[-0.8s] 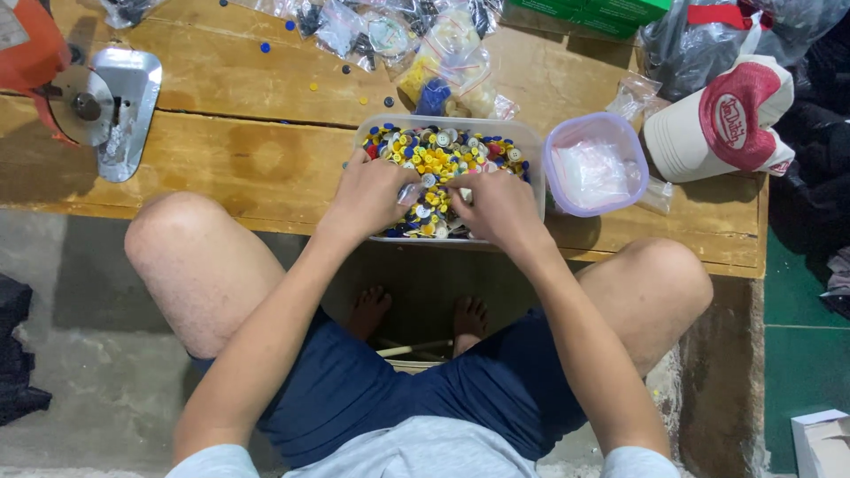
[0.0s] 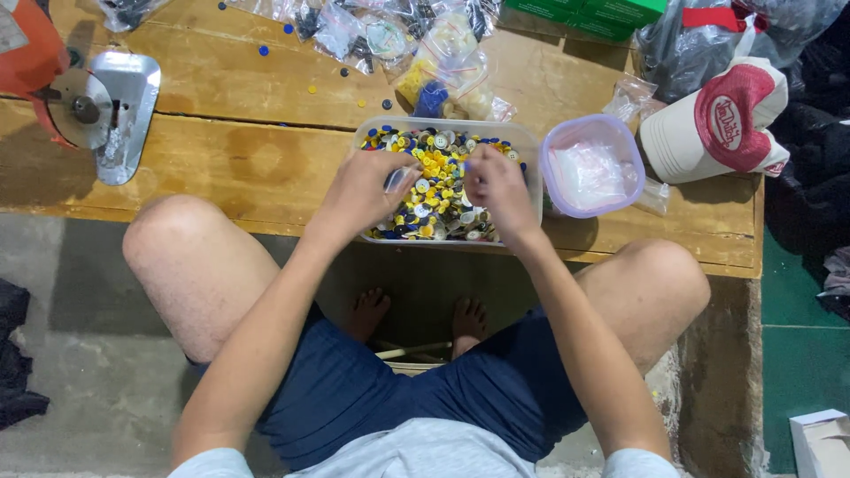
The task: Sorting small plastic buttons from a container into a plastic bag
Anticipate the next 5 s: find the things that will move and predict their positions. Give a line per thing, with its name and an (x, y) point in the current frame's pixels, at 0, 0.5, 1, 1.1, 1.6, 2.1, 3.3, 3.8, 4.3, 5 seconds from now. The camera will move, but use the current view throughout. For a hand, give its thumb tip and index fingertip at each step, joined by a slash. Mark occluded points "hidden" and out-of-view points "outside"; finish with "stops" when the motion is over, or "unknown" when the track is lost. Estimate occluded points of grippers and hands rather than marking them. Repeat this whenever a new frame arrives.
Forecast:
small clear plastic bag: (397, 181) (400, 188) (405, 181) (406, 182) (407, 184) (414, 198) (423, 198) (408, 172) (409, 174) (416, 185)
left hand: (412, 177)/(421, 174) (399, 195)/(413, 179) (428, 171)/(437, 169) (428, 171)/(438, 168) (440, 176)/(445, 170) (408, 203)/(428, 193) (413, 199)/(432, 182) (428, 163)/(435, 162) (433, 164)/(442, 163) (428, 182)/(434, 174)
right hand: (471, 161)/(465, 172) (499, 151)/(482, 145) (441, 164)/(434, 175) (440, 168)/(431, 178) (460, 162)/(453, 170) (442, 198)/(437, 182) (449, 164)/(452, 150) (481, 144)/(466, 163) (443, 160)/(437, 163) (496, 145)/(480, 146)

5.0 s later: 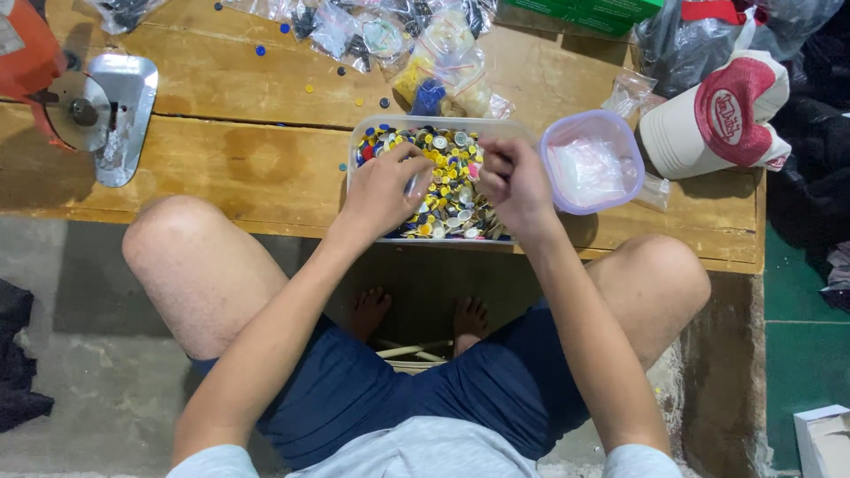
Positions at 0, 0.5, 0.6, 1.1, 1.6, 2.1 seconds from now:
small clear plastic bag: (413, 183) (418, 194) (414, 188) (398, 201) (402, 211) (400, 192)
left hand: (425, 180)/(431, 172) (416, 197)/(428, 185) (417, 190)/(426, 182) (412, 209)/(420, 204) (402, 225)/(413, 210) (414, 197)/(425, 184)
right hand: (493, 143)/(477, 144) (453, 168)/(455, 159) (451, 169)/(456, 160) (445, 185)/(444, 181) (429, 219)/(420, 214) (435, 204)/(426, 192)

